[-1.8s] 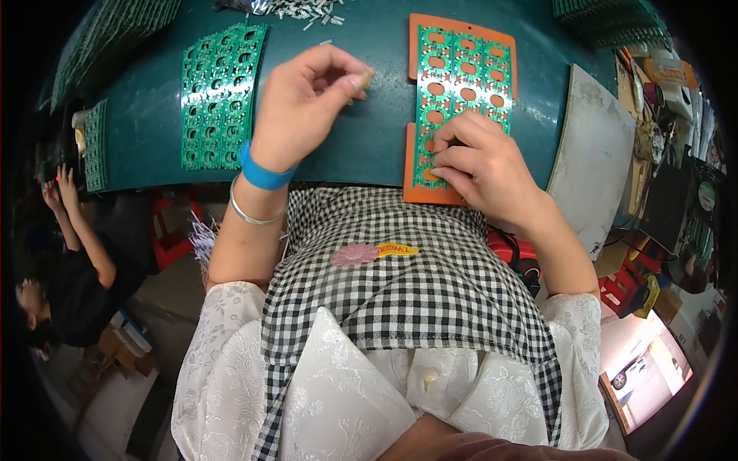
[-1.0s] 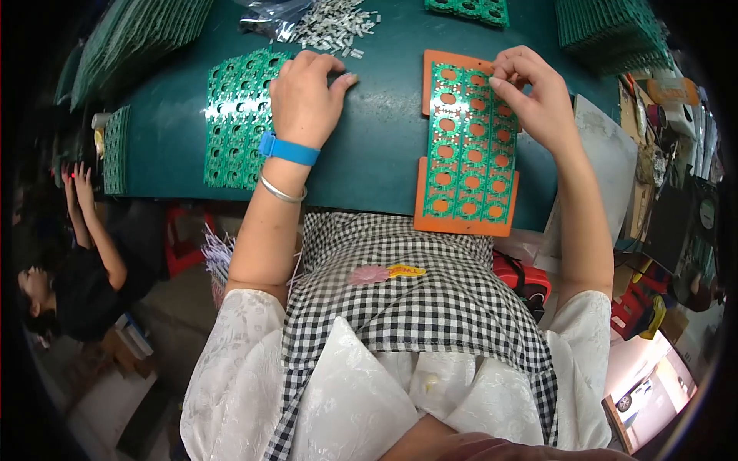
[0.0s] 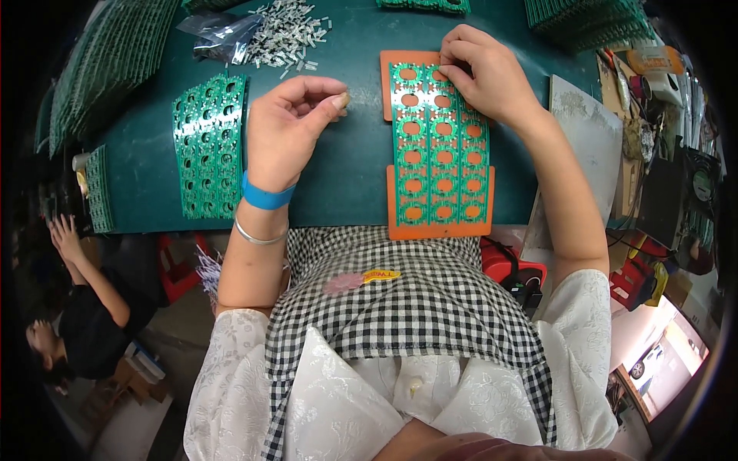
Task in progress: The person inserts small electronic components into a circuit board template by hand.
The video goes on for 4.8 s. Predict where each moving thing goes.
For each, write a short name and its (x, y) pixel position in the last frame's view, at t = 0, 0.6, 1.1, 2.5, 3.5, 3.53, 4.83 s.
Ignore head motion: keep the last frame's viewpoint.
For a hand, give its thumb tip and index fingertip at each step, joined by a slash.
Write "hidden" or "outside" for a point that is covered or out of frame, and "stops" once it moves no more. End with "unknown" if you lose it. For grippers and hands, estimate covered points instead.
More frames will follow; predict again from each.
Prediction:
left hand: (342, 96)/(344, 87) (389, 123)/(380, 108) (295, 107)/(289, 101) (311, 64)/(307, 62) (356, 91)/(374, 86) (356, 92)/(374, 86) (349, 121)/(350, 92)
right hand: (446, 66)/(452, 61) (406, 117)/(413, 109) (460, 89)/(464, 87) (452, 86)/(457, 81) (409, 117)/(404, 100) (407, 117)/(403, 100) (457, 114)/(463, 108)

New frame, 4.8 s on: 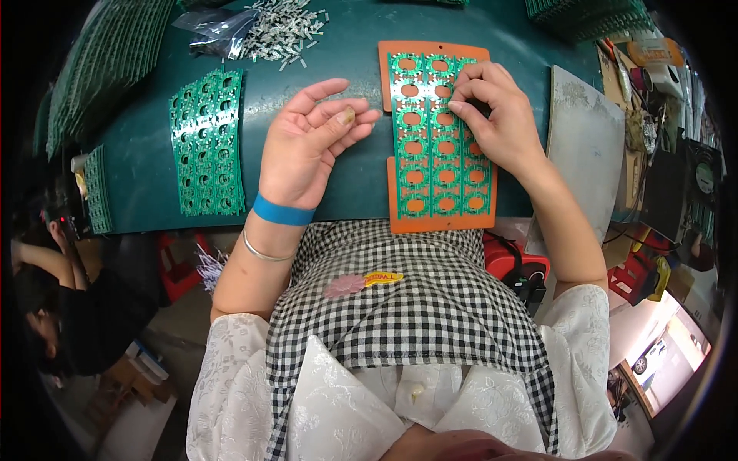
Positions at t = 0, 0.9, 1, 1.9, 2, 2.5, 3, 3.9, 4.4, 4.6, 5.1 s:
left hand: (347, 111)/(346, 83) (377, 121)/(359, 65) (383, 128)/(364, 66) (310, 59)/(297, 60) (308, 59)/(298, 61) (322, 78)/(318, 71) (342, 108)/(341, 100) (384, 152)/(379, 102) (341, 148)/(333, 147) (343, 144)/(336, 141) (359, 145)/(355, 138)
right hand: (457, 103)/(463, 97) (430, 120)/(432, 100) (414, 131)/(413, 111) (467, 129)/(474, 125) (462, 132)/(469, 130) (457, 133)/(460, 125) (456, 135)/(459, 125) (421, 158)/(426, 146) (469, 154)/(477, 153) (465, 158)/(472, 156) (462, 161)/(467, 156)

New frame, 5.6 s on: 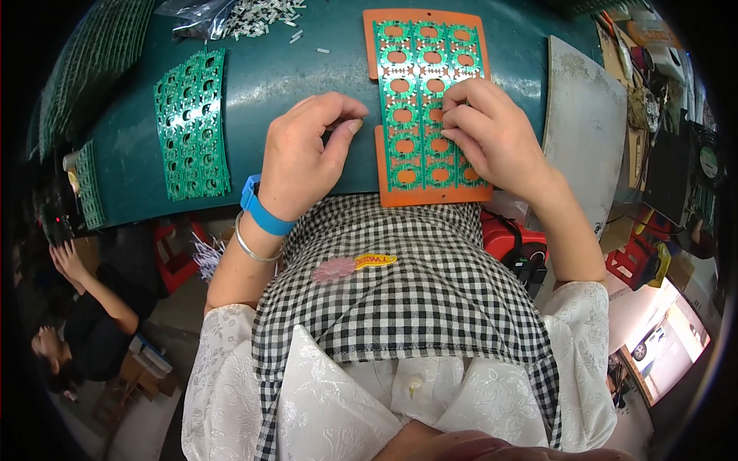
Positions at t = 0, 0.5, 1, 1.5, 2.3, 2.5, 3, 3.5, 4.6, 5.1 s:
left hand: (355, 121)/(358, 111) (399, 144)/(405, 99) (321, 46)/(311, 40) (318, 48)/(307, 47) (348, 63)/(352, 57) (404, 91)/(404, 65) (409, 88)/(411, 68) (307, 41)/(293, 40) (374, 44)/(372, 30) outside
right hand: (450, 134)/(456, 124) (427, 154)/(428, 138) (466, 145)/(475, 141) (459, 160)/(464, 154) (454, 166)/(461, 151) (465, 136)/(469, 116) (469, 80)/(477, 70) (473, 25)/(478, 23) (403, 57)/(411, 38) (475, 33)/(479, 32)

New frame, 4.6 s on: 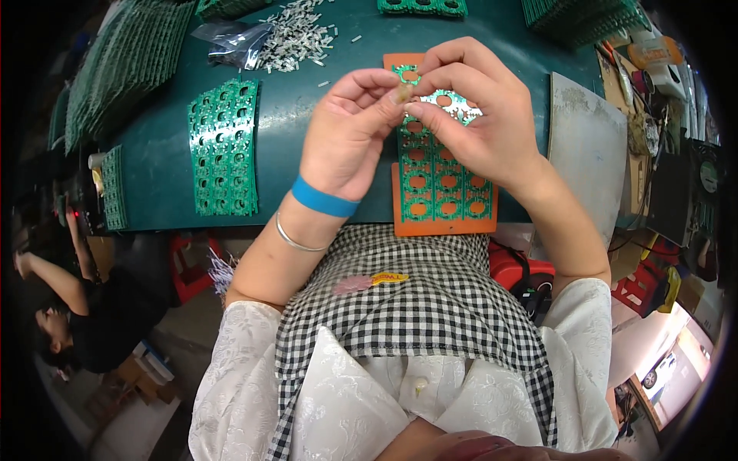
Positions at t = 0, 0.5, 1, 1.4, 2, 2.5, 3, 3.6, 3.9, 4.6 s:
left hand: (396, 91)/(395, 77) (357, 35)/(351, 34) (356, 40)/(343, 39) (357, 41)/(345, 38) (371, 64)/(375, 60) (415, 109)/(427, 98) (435, 132)/(443, 116) (339, 87)/(327, 86) (334, 88)/(320, 87) (322, 90)/(311, 87)
right hand: (420, 104)/(427, 87) (485, 76)/(489, 74) (485, 99)/(493, 97) (486, 88)/(490, 84) (480, 94)/(486, 87) (439, 122)/(447, 111) (461, 131)/(468, 122) (492, 118)/(499, 114) (493, 118)/(499, 114) (501, 119)/(505, 111)

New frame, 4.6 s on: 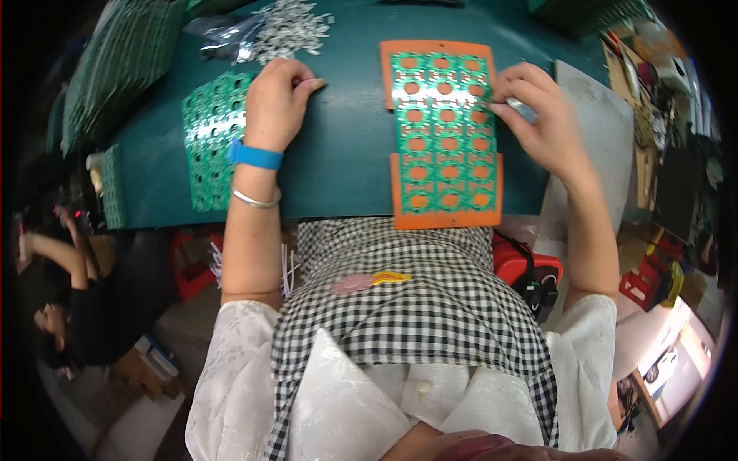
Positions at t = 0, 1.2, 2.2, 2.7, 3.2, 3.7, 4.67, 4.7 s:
left hand: (315, 81)/(304, 79) (352, 64)/(360, 50) (342, 50)/(339, 42) (424, 118)/(430, 82) (320, 59)/(312, 58) (307, 59)/(298, 60) (412, 115)/(413, 95) (416, 118)/(418, 97)
right hand: (502, 106)/(506, 98) (480, 117)/(487, 113) (491, 132)/(495, 126) (464, 134)/(474, 116) (503, 147)/(511, 143) (499, 162)/(504, 158) (492, 163)/(495, 148) (488, 162)/(492, 147)

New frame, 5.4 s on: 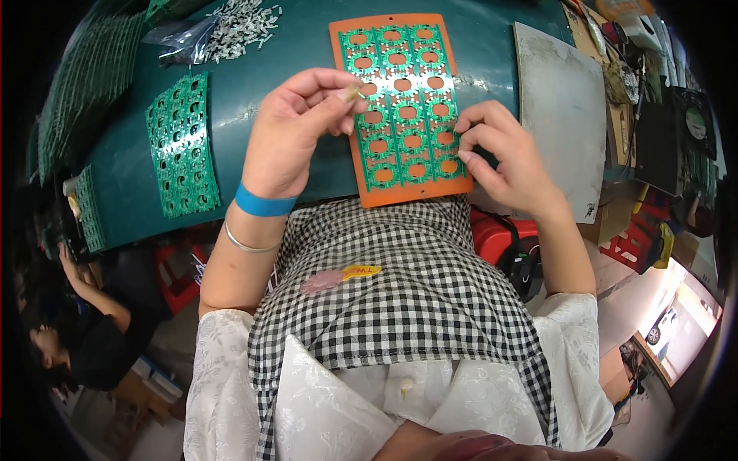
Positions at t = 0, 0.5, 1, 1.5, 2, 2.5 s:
gray metal plate: (560, 119) (560, 119) (560, 122) (453, 93) (400, 97) (483, 96)
left hand: (351, 91)/(362, 85) (357, 105)/(366, 97) (316, 106)/(319, 97) (372, 85)/(358, 52) (342, 110)/(315, 76) (368, 109)/(353, 65)
right hand: (468, 151)/(475, 148) (459, 156)/(461, 149) (594, 142)/(612, 136) (529, 95)/(524, 77) (482, 91)/(485, 63) (558, 116)/(557, 92)

